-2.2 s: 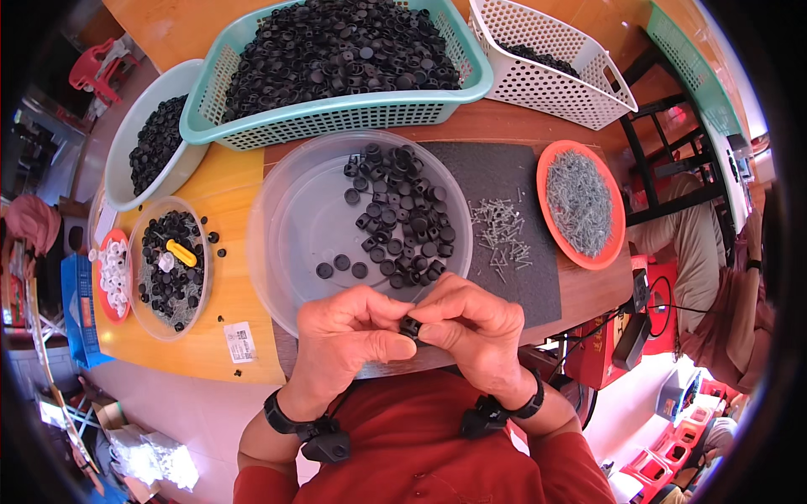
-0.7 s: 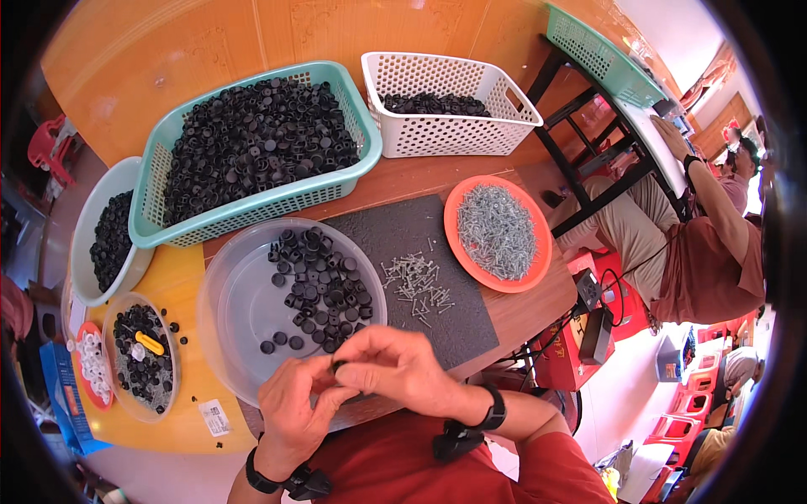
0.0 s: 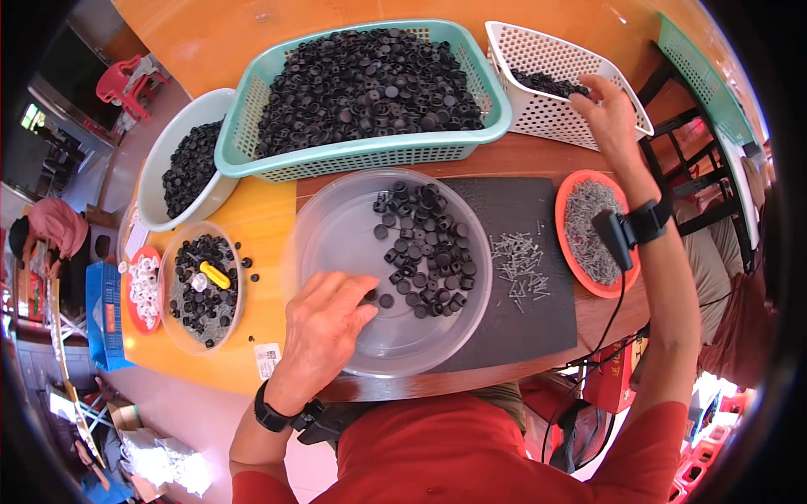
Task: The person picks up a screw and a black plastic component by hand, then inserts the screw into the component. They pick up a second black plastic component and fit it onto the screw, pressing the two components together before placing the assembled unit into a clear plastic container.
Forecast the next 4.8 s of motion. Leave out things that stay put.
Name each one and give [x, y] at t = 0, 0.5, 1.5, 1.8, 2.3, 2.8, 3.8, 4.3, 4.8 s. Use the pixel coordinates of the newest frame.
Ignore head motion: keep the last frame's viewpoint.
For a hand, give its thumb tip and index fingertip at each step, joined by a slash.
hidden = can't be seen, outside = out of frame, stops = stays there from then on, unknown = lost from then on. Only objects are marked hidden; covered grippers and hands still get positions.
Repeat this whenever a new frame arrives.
left hand: [367, 308]/[371, 279] [415, 325]/[427, 289] [415, 324]/[424, 307] [415, 325]/[422, 314] [411, 343]/[405, 325] [399, 346]/[392, 326] [409, 352]/[402, 330] [408, 349]/[403, 325] [416, 340]/[409, 328]
right hand: [580, 98]/[586, 81] [569, 207]/[570, 194] [559, 284]/[558, 274] [541, 296]/[541, 285] [426, 353]/[428, 324] [423, 348]/[427, 334] [433, 347]/[433, 334] [432, 354]/[422, 339] [523, 316]/[530, 305]

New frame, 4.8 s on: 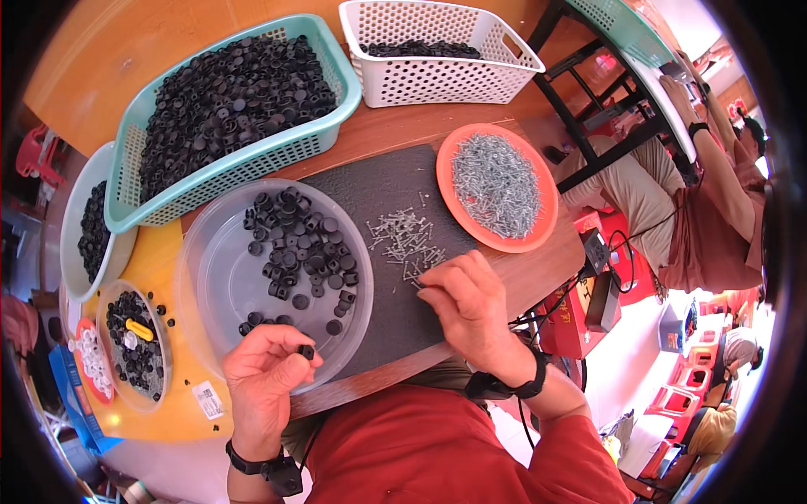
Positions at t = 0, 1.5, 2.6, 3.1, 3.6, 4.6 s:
small black plastic cap: [306, 352] [314, 355] [297, 349] [264, 344] [256, 345] [265, 344]
thin metal screw: [416, 285] [322, 355] [308, 346] [275, 341] [266, 341] [274, 341]
left hand: [303, 352]/[300, 340] [311, 366]/[308, 343] [288, 353]/[294, 337] [255, 346]/[261, 332] [248, 347]/[253, 334] [253, 346]/[259, 333]
right hand: [427, 296]/[428, 284] [341, 359]/[333, 348] [359, 379]/[351, 363] [651, 483]/outside unknown

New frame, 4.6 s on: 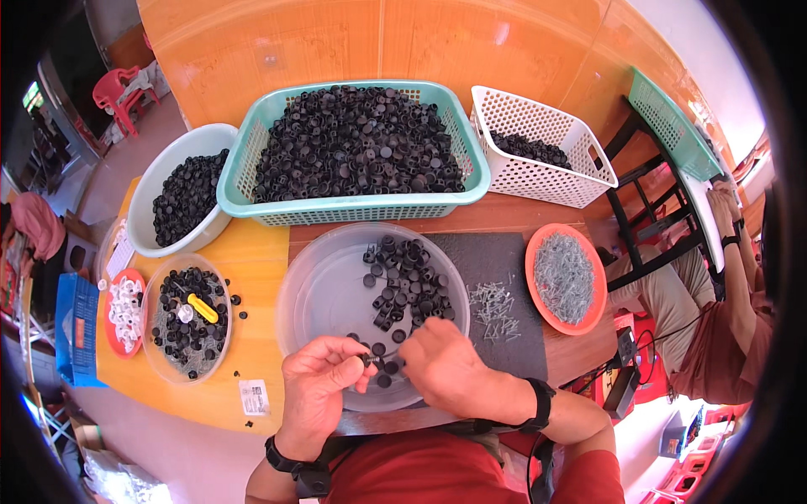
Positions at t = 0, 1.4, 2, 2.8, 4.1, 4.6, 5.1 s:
small black plastic cap: [364, 360] [385, 372] [394, 377] [401, 379] stops
thin metal screw: [375, 360] [394, 370] [403, 377] hidden hidden hidden hidden
left hand: [356, 359]/[359, 350] [381, 377]/[378, 358] [397, 385]/[385, 364] [410, 386]/[394, 370] [412, 396]/[402, 368] stops
right hand: [414, 369]/[413, 359] [407, 381]/[411, 356] [423, 384]/[419, 355] [421, 386]/[417, 355] [419, 386]/[416, 369] [423, 381]/[420, 365] [420, 387]/[417, 371]

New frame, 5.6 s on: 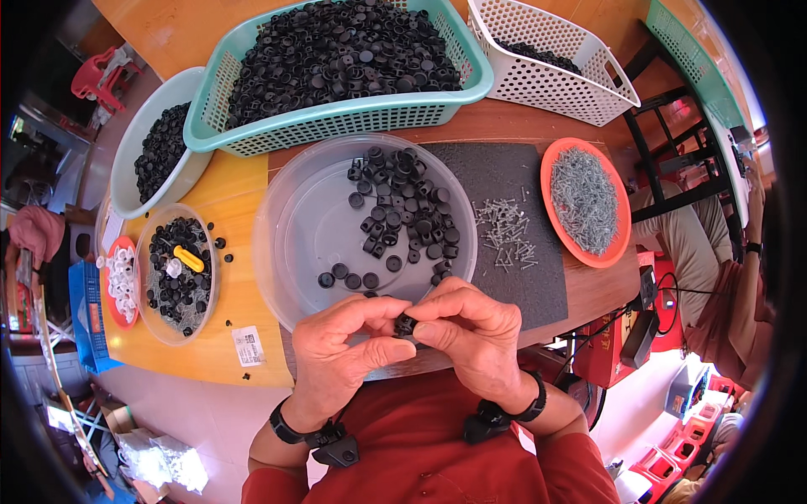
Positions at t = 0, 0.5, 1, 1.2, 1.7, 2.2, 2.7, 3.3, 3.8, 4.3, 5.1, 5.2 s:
small black plastic cap: [400, 328] [402, 329] [407, 328] [408, 336] [409, 340] [404, 316] [559, 105] hidden hidden hidden hidden hidden
black plastic socket component: [406, 325] [408, 328] [414, 327] [415, 334] [415, 339] [409, 316] [560, 104] hidden hidden hidden hidden hidden
small black plastic cap: hidden hidden hidden hidden hidden hidden hidden hidden hidden [392, 306] [409, 306] [410, 306]
left hand: [412, 346]/[403, 305] [412, 346]/[407, 310] [420, 344]/[410, 310] [423, 357]/[409, 320] [429, 362]/[406, 322] [409, 326]/[402, 302] [374, 287]/[377, 262] [383, 310]/[392, 286] [397, 288]/[401, 281] [393, 317]/[399, 300] [407, 318]/[414, 298] [407, 317]/[413, 298]
right hand: [418, 331]/[413, 315] [417, 329]/[415, 318] [425, 327]/[424, 317] [423, 332]/[426, 322] [423, 339]/[427, 325] [403, 340]/[416, 305] [557, 117]/[561, 101] [566, 90]/[571, 77] [545, 218]/[548, 210] [506, 280]/[507, 271] [512, 290]/[516, 285] [512, 290]/[514, 284]

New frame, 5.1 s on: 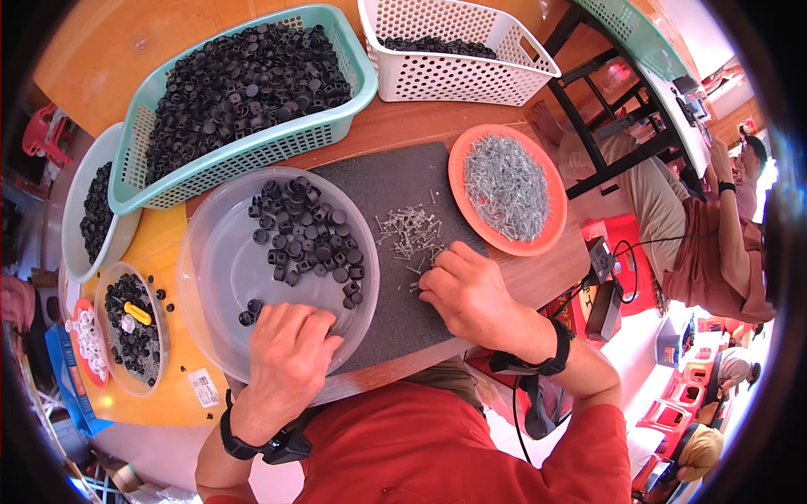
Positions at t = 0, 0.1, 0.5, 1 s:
right hand: [439, 296]/[440, 291] [438, 296]/[437, 290] [439, 292]/[434, 284] [429, 299]/[421, 288]

